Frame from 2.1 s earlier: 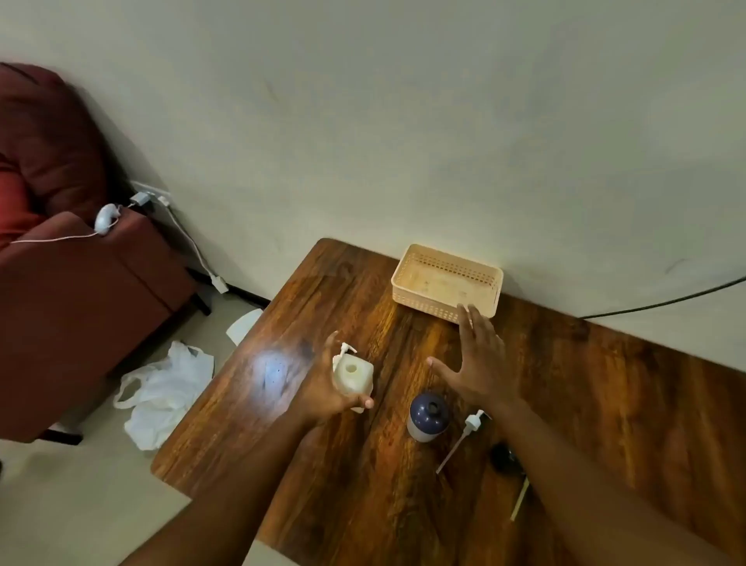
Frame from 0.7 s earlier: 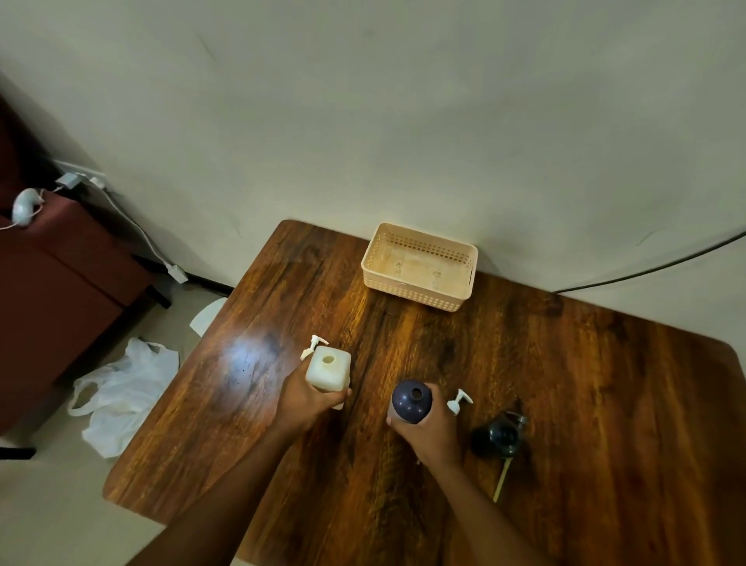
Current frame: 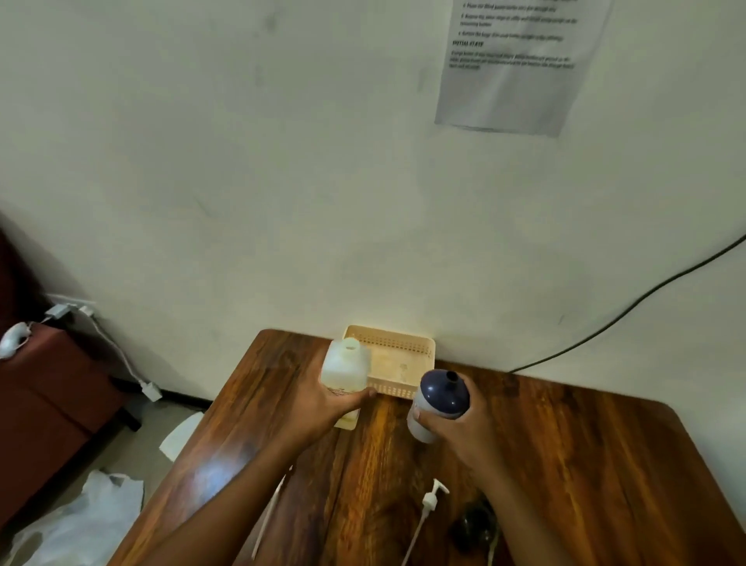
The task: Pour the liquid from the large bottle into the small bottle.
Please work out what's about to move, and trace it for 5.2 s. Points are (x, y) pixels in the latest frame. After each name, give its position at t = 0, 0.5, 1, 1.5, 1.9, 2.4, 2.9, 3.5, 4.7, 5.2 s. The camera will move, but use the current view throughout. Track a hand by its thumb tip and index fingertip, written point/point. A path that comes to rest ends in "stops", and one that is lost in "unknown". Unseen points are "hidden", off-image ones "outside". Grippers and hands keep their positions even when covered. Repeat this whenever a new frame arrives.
large translucent white soap bottle: (346, 379) (389, 309) (427, 264) (436, 265) (440, 259) (447, 255) (450, 246) (447, 233) (449, 208) (453, 201)
small grey bottle with navy top: (438, 405) (481, 330) (513, 291) (540, 280) (541, 282) (551, 285) (556, 283) (551, 282) (550, 279) (557, 277)
left hand: (375, 392)/(351, 352) (415, 314)/(392, 274) (454, 258)/(430, 223) (464, 266)/(443, 217) (471, 263)/(452, 207) (478, 265)/(461, 206) (480, 265)/(466, 205) (479, 260)/(473, 195) (480, 239)/(479, 183) (485, 235)/(485, 180)
right hand: (412, 416)/(442, 374) (444, 340)/(477, 294) (469, 296)/(508, 245) (498, 299)/(516, 234) (501, 303)/(514, 237) (507, 306)/(522, 239) (508, 302)/(531, 233) (504, 295)/(530, 235) (503, 287)/(533, 229) (506, 286)/(541, 229)

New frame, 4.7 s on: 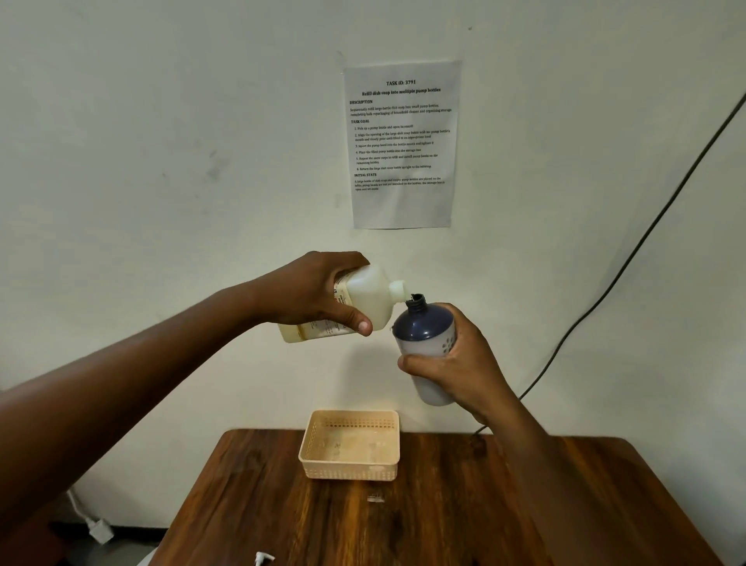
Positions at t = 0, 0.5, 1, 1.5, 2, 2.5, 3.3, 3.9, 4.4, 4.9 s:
large translucent white soap bottle: (344, 306) (345, 301) (344, 299) (340, 297) (338, 296) (338, 293) (337, 291) (330, 327) (305, 396) (291, 484)
small grey bottle with navy top: (427, 349) (428, 347) (427, 348) (423, 350) (421, 350) (422, 350) (421, 349) (404, 339) (376, 373) (346, 431)
left hand: (371, 326)/(369, 282) (373, 323)/(373, 280) (374, 322)/(372, 281) (372, 323)/(368, 280) (370, 321)/(367, 279) (369, 320)/(370, 273) (368, 317)/(370, 273) (355, 322)/(348, 292) (321, 401)/(312, 361) (300, 501)/(294, 458)
right hand: (399, 360)/(419, 310) (400, 359)/(422, 310) (397, 358)/(420, 309) (394, 358)/(420, 309) (391, 358)/(417, 307) (393, 357)/(417, 308) (391, 357)/(416, 307) (373, 343)/(401, 298) (344, 379)/(373, 336) (318, 445)/(343, 399)

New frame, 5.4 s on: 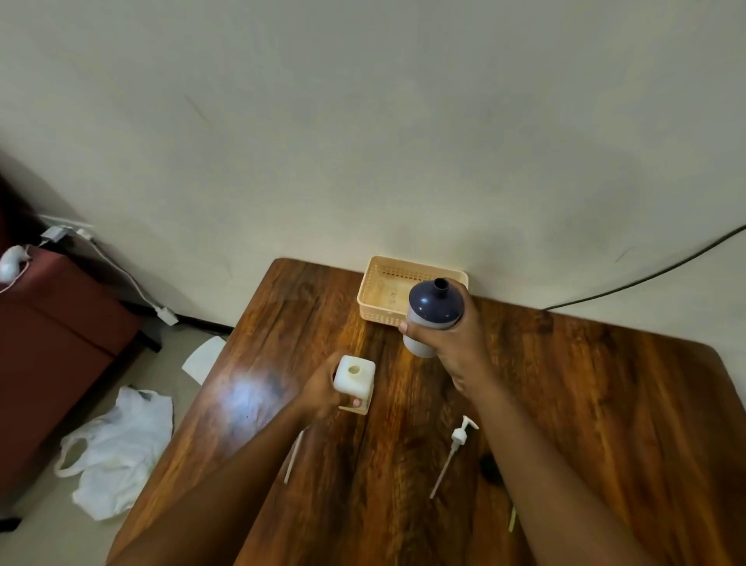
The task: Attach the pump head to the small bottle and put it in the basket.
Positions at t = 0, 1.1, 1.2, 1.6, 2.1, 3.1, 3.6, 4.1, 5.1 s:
small grey bottle with navy top: (431, 317) (568, 346) (579, 357) (581, 369) (545, 296) (541, 141) (548, 147) (575, 120) (599, 112)
white pump head with tube: (459, 436) (459, 436) (459, 436) (468, 432) (428, 301) outside outside outside outside
left hand: (357, 403)/(351, 366) (474, 415)/(462, 365) (482, 428)/(476, 393) (467, 435)/(470, 425) (434, 308)/(436, 281) outside outside outside outside
right hand: (398, 327)/(431, 281) (531, 345)/(581, 305) (542, 355)/(590, 315) (542, 372)/(594, 333) (508, 298)/(546, 255) (493, 133)/(554, 74) (502, 137)/(562, 79) (535, 94)/(593, 43) (565, 79)/(623, 28)

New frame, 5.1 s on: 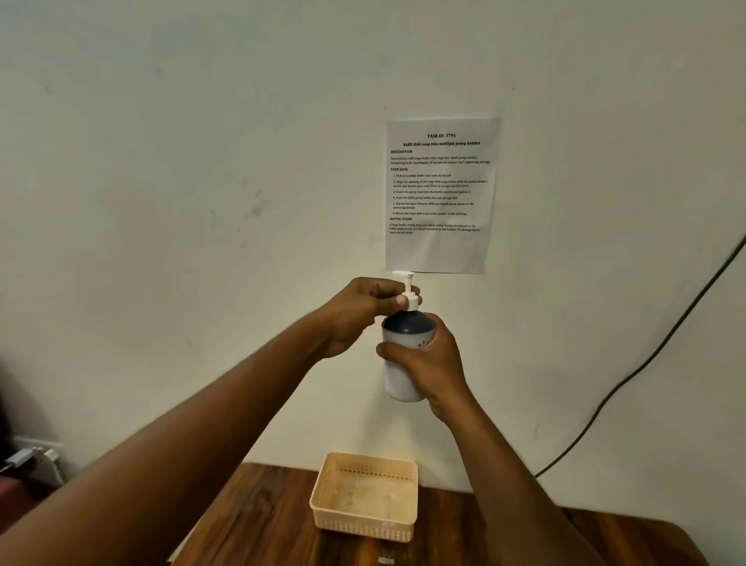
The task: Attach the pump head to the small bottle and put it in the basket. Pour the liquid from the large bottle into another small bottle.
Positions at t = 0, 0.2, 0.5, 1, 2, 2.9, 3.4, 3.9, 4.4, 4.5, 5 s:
small grey bottle with navy top: (407, 355) (406, 354) (406, 353) (406, 356) (361, 372) (334, 440) (335, 468) (336, 467) (336, 474) stops
white pump head with tube: (409, 300) (406, 297) (405, 294) (405, 296) (357, 325) (333, 421) (335, 451) stops
left hand: (408, 302)/(415, 301) (408, 298)/(403, 296) (416, 298)/(403, 296) (417, 299)/(412, 308) (361, 327)/(367, 328) (312, 448)/(294, 417) (309, 476)/(290, 446) (307, 475)/(284, 447) outside/(280, 537) outside/(280, 564) outside
right hand: (380, 342)/(409, 315) (377, 341)/(409, 312) (376, 340)/(407, 313) (375, 339)/(403, 310) (345, 367)/(363, 334) (325, 449)/(333, 421) (323, 474)/(337, 446) (323, 480)/(348, 444) (323, 535)/(353, 479) (327, 549)/(357, 490) outside/(421, 516)

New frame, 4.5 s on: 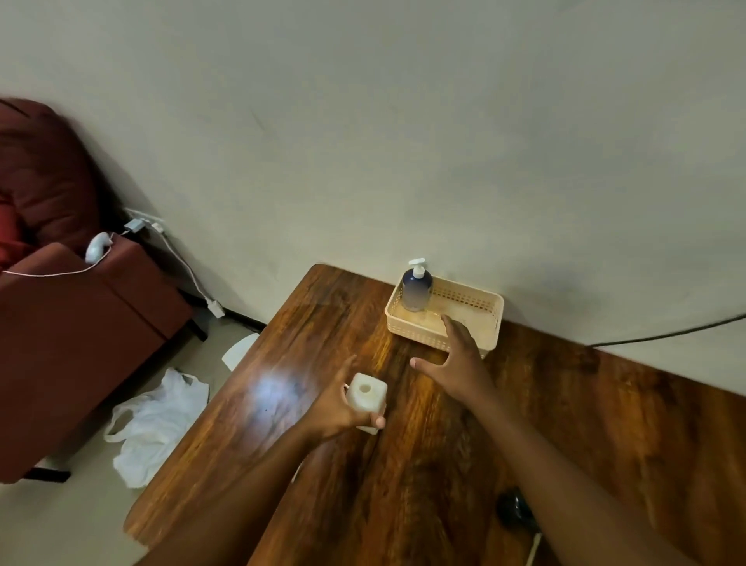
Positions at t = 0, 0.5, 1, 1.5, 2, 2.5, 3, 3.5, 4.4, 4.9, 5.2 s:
large translucent white soap bottle: (367, 400) (372, 400) (425, 404) (444, 415) (481, 340) (564, 188) (584, 133) (571, 149) (549, 125) (551, 101) (555, 96)
small dark green bottle: (514, 509) (514, 509) (514, 509) (526, 502) (586, 396) (716, 223) (716, 200) (700, 215) (693, 220) (688, 218) (688, 217)
left hand: (386, 422)/(360, 357) (390, 421)/(374, 381) (448, 432)/(433, 381) (476, 440)/(452, 377) (518, 343)/(501, 286) (638, 155)/(625, 94) (703, 87)/(696, 6) (698, 128)/(688, 49) (633, 126)/(674, 33) (637, 114)/(697, 18) (644, 111)/(702, 17)
right hand: (409, 357)/(444, 312) (477, 401)/(520, 353) (506, 521)/(558, 463) (493, 510)/(531, 484) (547, 392)/(607, 356) (672, 217)/outside (669, 208)/(724, 130) (652, 223)/(714, 145) (641, 224)/(706, 154) (641, 222)/(705, 152) (643, 219)/(705, 145)

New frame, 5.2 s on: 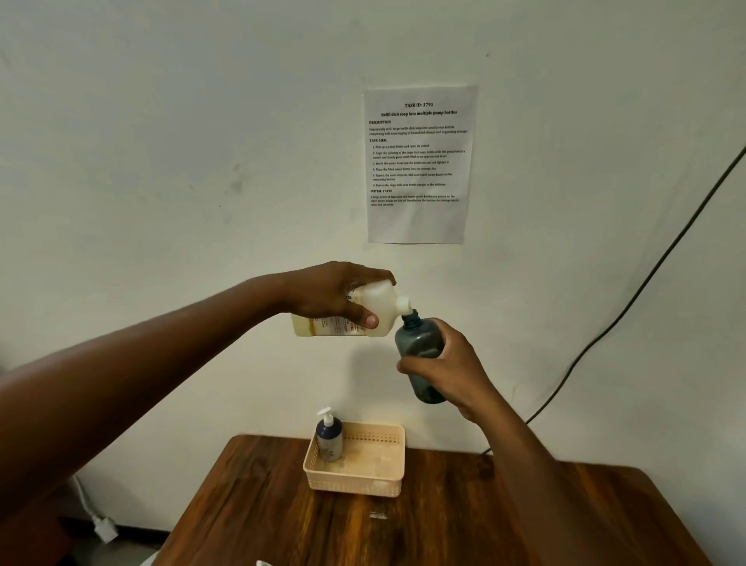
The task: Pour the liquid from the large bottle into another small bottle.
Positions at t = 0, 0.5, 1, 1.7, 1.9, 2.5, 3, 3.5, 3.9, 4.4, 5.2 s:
large translucent white soap bottle: (346, 310) (344, 306) (345, 303) (347, 300) (348, 298) (349, 295) (348, 293) (348, 288) (348, 287) (350, 286) (349, 281)
small dark green bottle: (421, 357) (420, 354) (420, 352) (421, 349) (422, 348) (423, 344) (425, 342) stops
left hand: (376, 318)/(391, 278) (373, 313)/(389, 272) (375, 312)/(392, 268) (375, 309)/(393, 266) (377, 305)/(395, 264) (376, 303)/(395, 262) (376, 302)/(394, 260) (375, 300)/(396, 257) (375, 298)/(397, 257) stops
right hand: (396, 363)/(411, 326) (395, 359)/(410, 321) (395, 357)/(411, 320) (396, 354)/(411, 316) (397, 352)/(412, 314) (398, 347)/(415, 310) (398, 345)/(417, 308) (396, 344)/(416, 305) stops

